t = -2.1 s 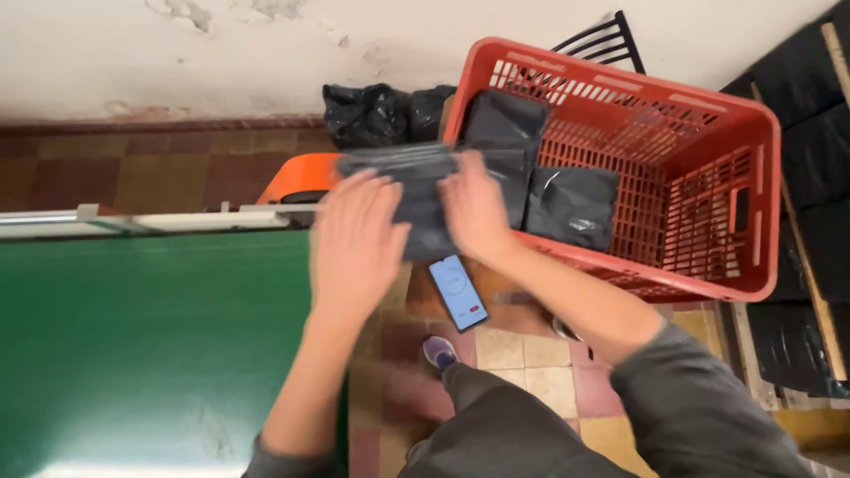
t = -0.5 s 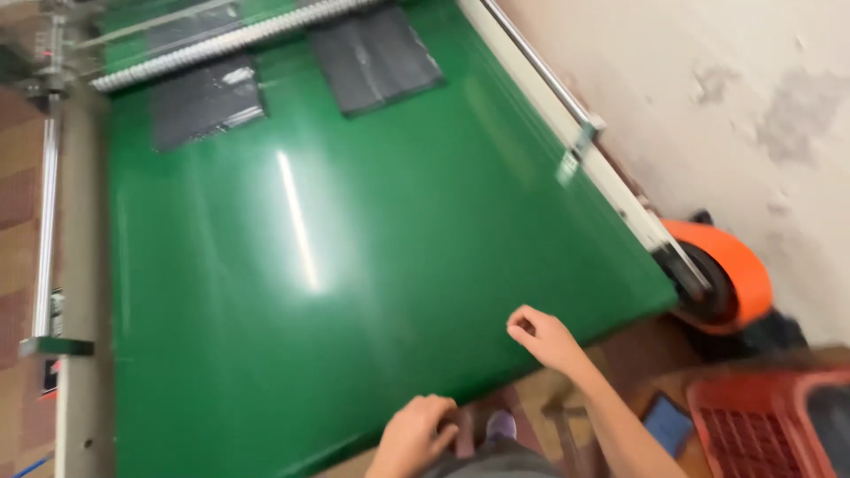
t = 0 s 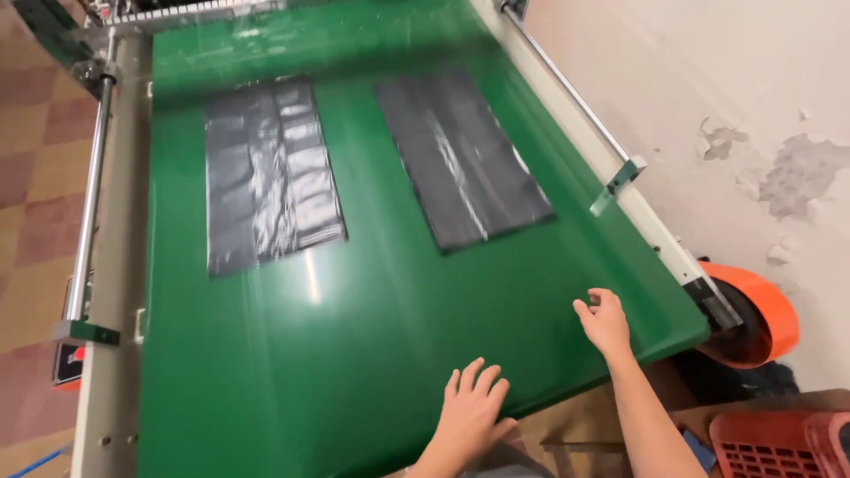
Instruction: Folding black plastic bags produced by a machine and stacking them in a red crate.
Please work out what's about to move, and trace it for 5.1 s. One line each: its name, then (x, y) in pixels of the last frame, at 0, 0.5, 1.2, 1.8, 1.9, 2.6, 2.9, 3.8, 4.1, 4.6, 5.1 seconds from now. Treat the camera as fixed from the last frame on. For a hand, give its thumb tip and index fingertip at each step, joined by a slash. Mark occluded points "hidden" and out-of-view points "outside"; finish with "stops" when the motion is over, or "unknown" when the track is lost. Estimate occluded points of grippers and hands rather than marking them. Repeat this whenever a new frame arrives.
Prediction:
black plastic bag: (462, 159) (510, 264) (513, 295) (502, 280) (501, 274) (503, 300) (513, 303) (506, 321) (521, 316) (510, 314) (510, 314)
black plastic bag: (270, 175) (270, 175) (270, 175) (270, 175) (270, 175) (270, 175) (270, 175) (270, 175) (270, 175) (283, 295) (247, 320)
left hand: (510, 426)/(504, 383) (537, 420)/(528, 375) (461, 280)/(456, 277) (440, 228)/(428, 218) (481, 250)/(472, 237) (447, 299)/(422, 283) (513, 303)/(496, 269) (512, 352)/(499, 366) (496, 303)/(484, 305) (377, 359)/(332, 341) (335, 409)/(307, 384)
right hand: (577, 301)/(592, 290) (604, 335)/(628, 329) (637, 229)/(586, 252) (514, 218)/(513, 198) (514, 224)/(513, 208) (564, 316)/(560, 310) (556, 324)/(556, 313) (511, 382)/(499, 355) (546, 320)/(534, 323) (454, 354)/(434, 345) (361, 394)/(339, 388)

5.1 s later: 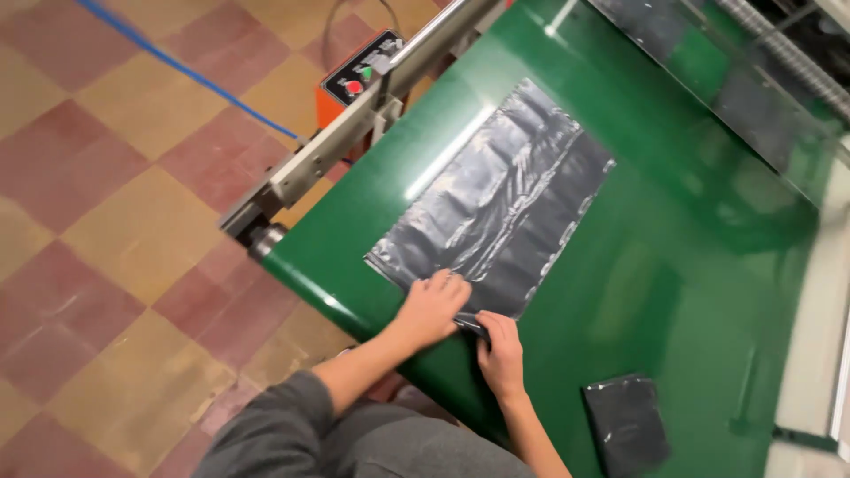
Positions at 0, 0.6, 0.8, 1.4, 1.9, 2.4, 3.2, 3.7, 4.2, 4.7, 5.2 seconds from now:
black plastic bag: (627, 424) (627, 424) (627, 424) (627, 424) (627, 424) (627, 424) (617, 416) (590, 403) (601, 396) outside outside
black plastic bag: (494, 206) (514, 250) (516, 247) (509, 249) (505, 259) (519, 290) (640, 393) (625, 411) (629, 413) outside outside
left hand: (458, 324)/(462, 287) (530, 168)/(526, 161) (526, 162)/(520, 154) (469, 163)/(498, 191) (447, 260)/(465, 237) (508, 275)/(488, 283) (636, 359)/(632, 344) (632, 389)/(620, 378) (626, 390)/(621, 359) outside outside
right hand: (483, 337)/(480, 317) (609, 255)/(609, 255) (598, 224)/(603, 220) (562, 269)/(564, 259) (531, 317)/(532, 305) (496, 331)/(494, 322) (660, 418)/(681, 428) (647, 432)/(679, 449) (682, 468)/outside outside outside

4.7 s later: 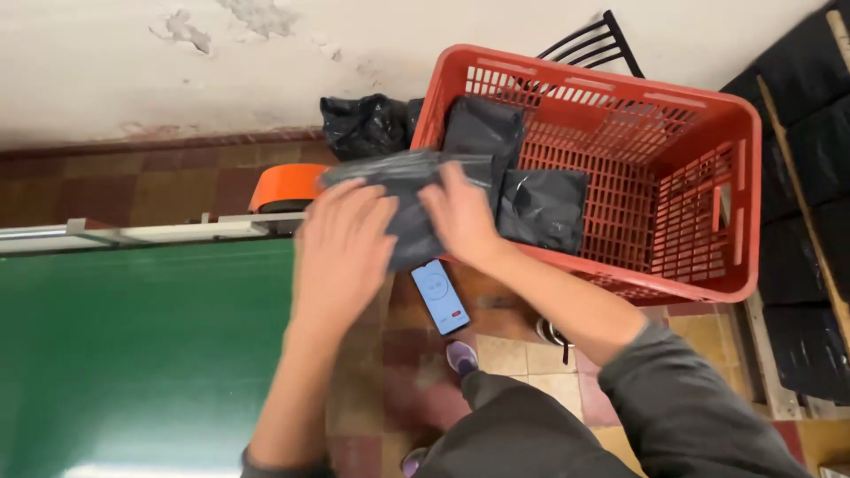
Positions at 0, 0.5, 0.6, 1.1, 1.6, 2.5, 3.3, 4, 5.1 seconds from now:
black plastic bag: (405, 212) (458, 191) (457, 194) hidden hidden hidden hidden hidden hidden
black plastic bag: (405, 203) (458, 186) (458, 189) (459, 175) (459, 175) hidden hidden hidden hidden
left hand: (391, 244)/(389, 198) (458, 224)/(477, 156) (456, 223)/(480, 162) (433, 213)/(413, 172) outside outside outside outside outside
right hand: (426, 190)/(436, 172) (484, 175)/(496, 170) (480, 182)/(494, 187) (434, 202)/(454, 197) (261, 466)/(264, 449) outside outside outside outside

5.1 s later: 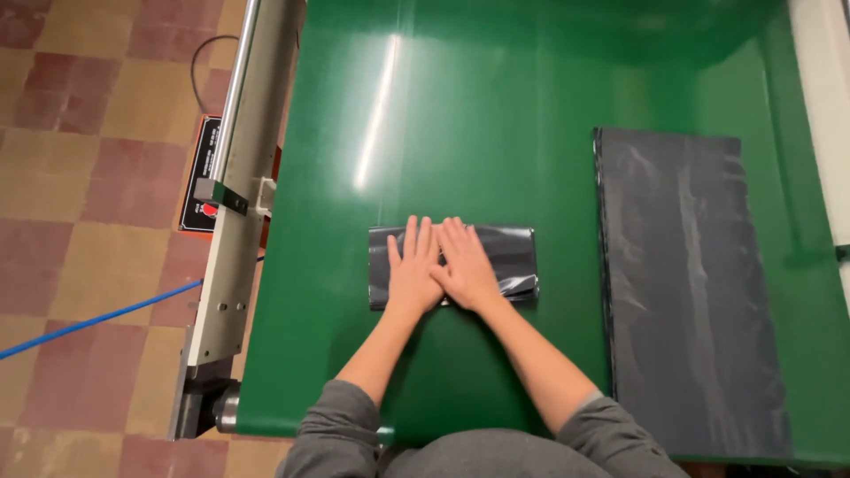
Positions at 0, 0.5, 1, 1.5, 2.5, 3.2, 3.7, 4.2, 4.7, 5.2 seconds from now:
black plastic bag: (452, 266) (455, 290) (483, 297) (456, 309) stops
black plastic bag: (688, 285) (688, 285) (688, 285) (651, 281) (647, 283) (652, 289) (646, 317) (652, 333) (658, 334) (685, 330)
left hand: (443, 262)/(435, 224) (425, 344)/(419, 334) (449, 279)/(433, 284) (611, 455)/(621, 414) (657, 213)/(645, 207) (659, 238)/(666, 251) (612, 304)/(587, 276) (648, 384)/(647, 380) (660, 304)/(633, 301) (673, 356)/(666, 343)
right hand: (430, 264)/(442, 221) (441, 360)/(428, 330) (510, 309)/(492, 304) (751, 417)/(808, 427) (814, 248)/(790, 263) (734, 240)/(746, 229) (726, 372)/(731, 364) (653, 390)/(654, 368) (694, 371)/(683, 352) (711, 348)/(709, 329)

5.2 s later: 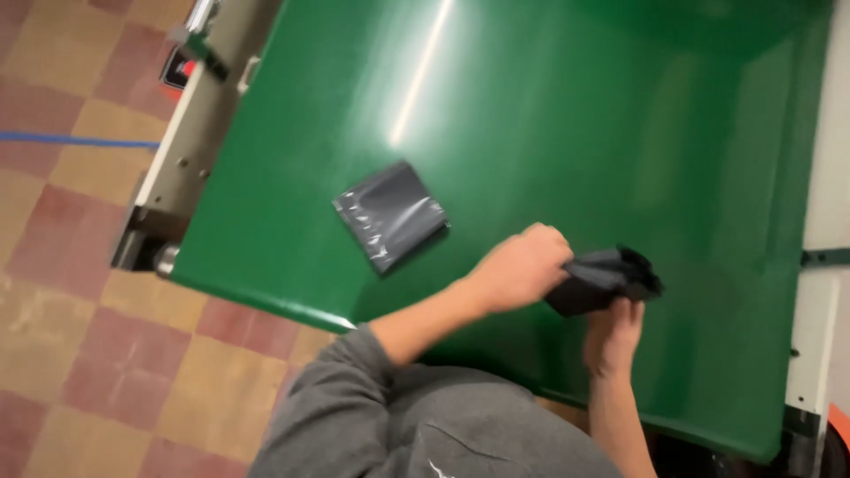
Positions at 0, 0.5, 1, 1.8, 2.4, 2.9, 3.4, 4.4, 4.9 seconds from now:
black plastic bag: (390, 215) (390, 227) (403, 237) outside hidden hidden hidden hidden hidden
black plastic bag: (602, 279) (403, 202) (410, 230) outside outside outside stops
black plastic bag: hidden hidden hidden hidden hidden outside (704, 370) (692, 361) (689, 357)
left hand: (564, 278)/(561, 265) (383, 171)/(371, 163) (401, 206)/(413, 188) outside outside outside (525, 410)/(564, 389) (531, 401)/(552, 402) (523, 400)/(546, 394)
right hand: (619, 298)/(624, 281) (417, 222)/(428, 209) (420, 241)/(477, 200) outside outside outside outside outside outside

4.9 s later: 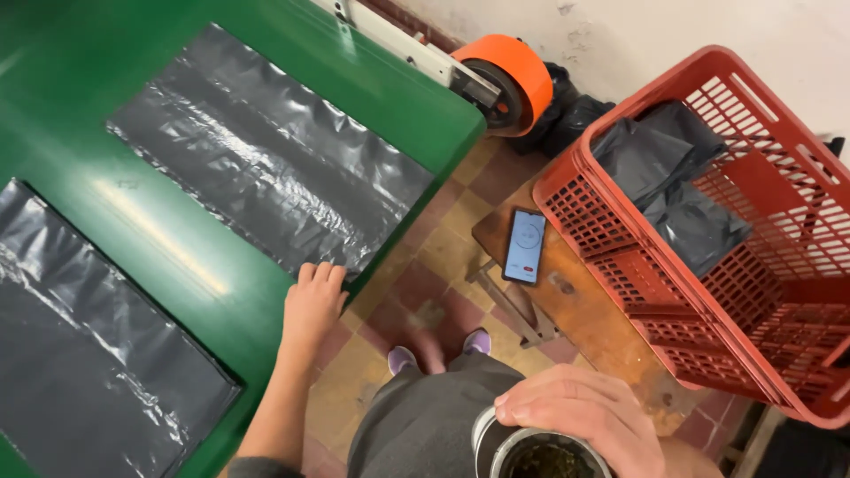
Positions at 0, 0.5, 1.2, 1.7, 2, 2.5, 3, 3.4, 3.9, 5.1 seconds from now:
black plastic bag: (272, 157) (291, 145) (233, 172) (151, 123) (209, 125) (249, 149) (360, 144) (307, 141) (185, 124) (240, 131)
metal mate cup with straw: (545, 455) (605, 430) (608, 310) hidden hidden hidden hidden hidden hidden hidden
left hand: (345, 295)/(340, 274) (333, 280)/(332, 277) (310, 301)/(303, 296) (165, 174)/(157, 167) (125, 116)/(118, 114) outside (10, 351)/outside outside (139, 165)/(195, 141) (251, 232)/(239, 216)
right hand: (536, 456)/(529, 407) (606, 438)/(592, 375) (585, 304)/(627, 308) (506, 323)/(523, 313) (304, 106)/(307, 96) (242, 107)/(224, 77) (378, 127)/(375, 98) (312, 83)/(308, 60) (232, 85)/(225, 77) (271, 178)/(247, 143)

